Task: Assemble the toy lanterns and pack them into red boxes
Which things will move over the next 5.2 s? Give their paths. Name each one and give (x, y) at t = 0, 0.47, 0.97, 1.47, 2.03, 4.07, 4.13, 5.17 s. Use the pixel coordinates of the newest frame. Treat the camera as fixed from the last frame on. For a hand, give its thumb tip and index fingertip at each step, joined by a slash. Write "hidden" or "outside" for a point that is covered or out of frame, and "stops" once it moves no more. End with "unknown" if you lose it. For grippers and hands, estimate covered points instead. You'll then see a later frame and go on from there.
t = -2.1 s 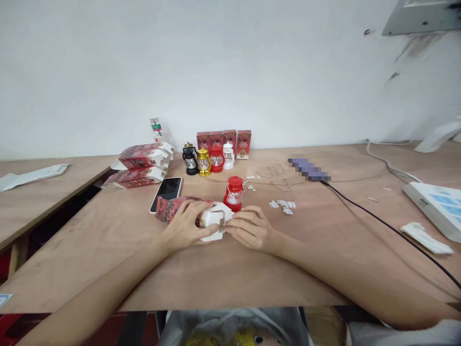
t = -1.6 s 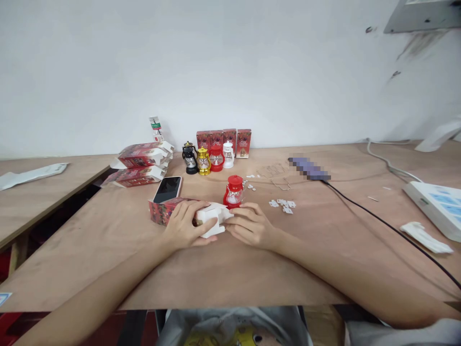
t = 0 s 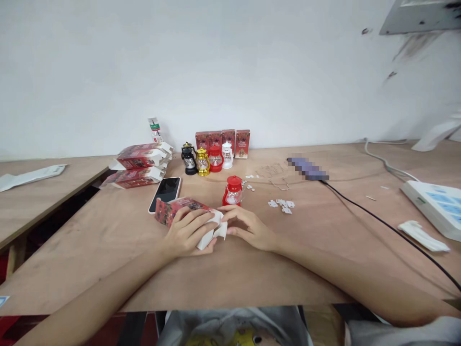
red printed cardboard box: (189, 215) (191, 217) (192, 218) (201, 223) (209, 203) hidden (218, 216) (221, 215)
red toy lantern: (233, 192) (233, 192) (233, 192) (233, 192) (233, 192) (220, 173) (217, 175) (219, 184)
left hand: (214, 234)/(217, 226) (217, 238)/(219, 231) (220, 240)/(222, 234) unknown
right hand: (225, 231)/(220, 223) (221, 234)/(226, 228) (220, 238)/(225, 222) (230, 245)/(209, 223) (221, 247)/(209, 237) (207, 182)/(211, 164) (206, 185)/(212, 161) (215, 198)/(215, 170)

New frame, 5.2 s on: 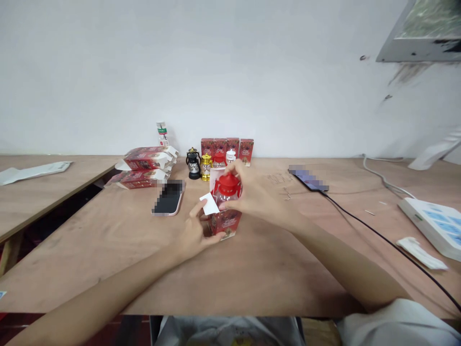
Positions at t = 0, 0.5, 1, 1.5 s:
red toy lantern: (228, 189) (226, 200) (227, 205) hidden
right hand: (221, 202)/(223, 176) (222, 207)/(227, 201) (243, 180)/(229, 182) (229, 195)/(217, 172)

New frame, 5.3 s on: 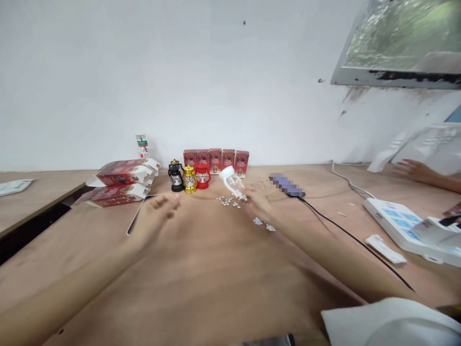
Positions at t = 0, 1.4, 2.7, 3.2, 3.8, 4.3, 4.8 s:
white toy lantern: (233, 183) (199, 218) (202, 222) (205, 223) stops
left hand: (185, 201)/(182, 210) (214, 233)/(212, 219) (212, 235)/(209, 218) stops
right hand: (232, 186)/(234, 191) (225, 214)/(223, 198) (225, 214)/(220, 215) (223, 214)/(217, 217) (222, 214)/(218, 217) (225, 211)/(221, 214) (228, 210)/(223, 212)

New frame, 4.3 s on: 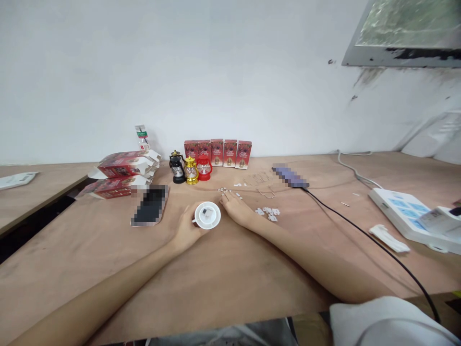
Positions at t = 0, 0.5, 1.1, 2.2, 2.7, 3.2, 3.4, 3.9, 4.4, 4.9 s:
right hand: (226, 202)/(222, 205) (229, 201)/(224, 203) (220, 198)/(214, 201) (212, 203)/(213, 211) (217, 205)/(210, 209) (238, 206)/(230, 210) (234, 207)/(232, 213) (220, 192)/(221, 186) (213, 203)/(212, 201) (213, 203)/(215, 198)

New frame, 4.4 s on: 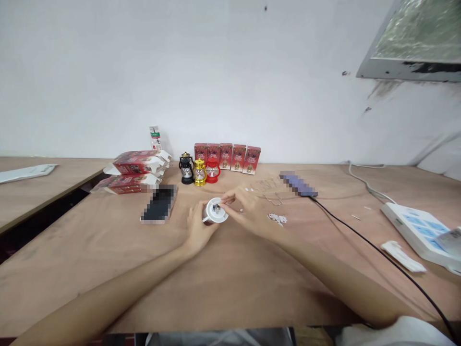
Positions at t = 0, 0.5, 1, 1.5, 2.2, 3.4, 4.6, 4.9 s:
right hand: (222, 204)/(221, 203) (222, 205)/(225, 199) (221, 211)/(222, 198) (253, 187)/(251, 182) (240, 199)/(236, 195) (261, 205)/(250, 195) (242, 229)/(232, 220) (235, 229)/(227, 227)

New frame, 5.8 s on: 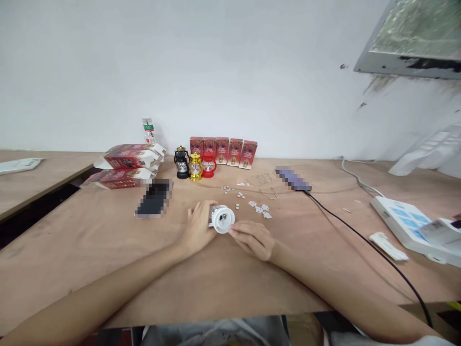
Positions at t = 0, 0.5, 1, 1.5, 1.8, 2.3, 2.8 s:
right hand: (234, 237)/(225, 238) (234, 232)/(223, 233) (233, 229)/(226, 231) (233, 232)/(222, 233) (233, 237)/(223, 236) (230, 228)/(230, 213) (226, 230)/(224, 215)

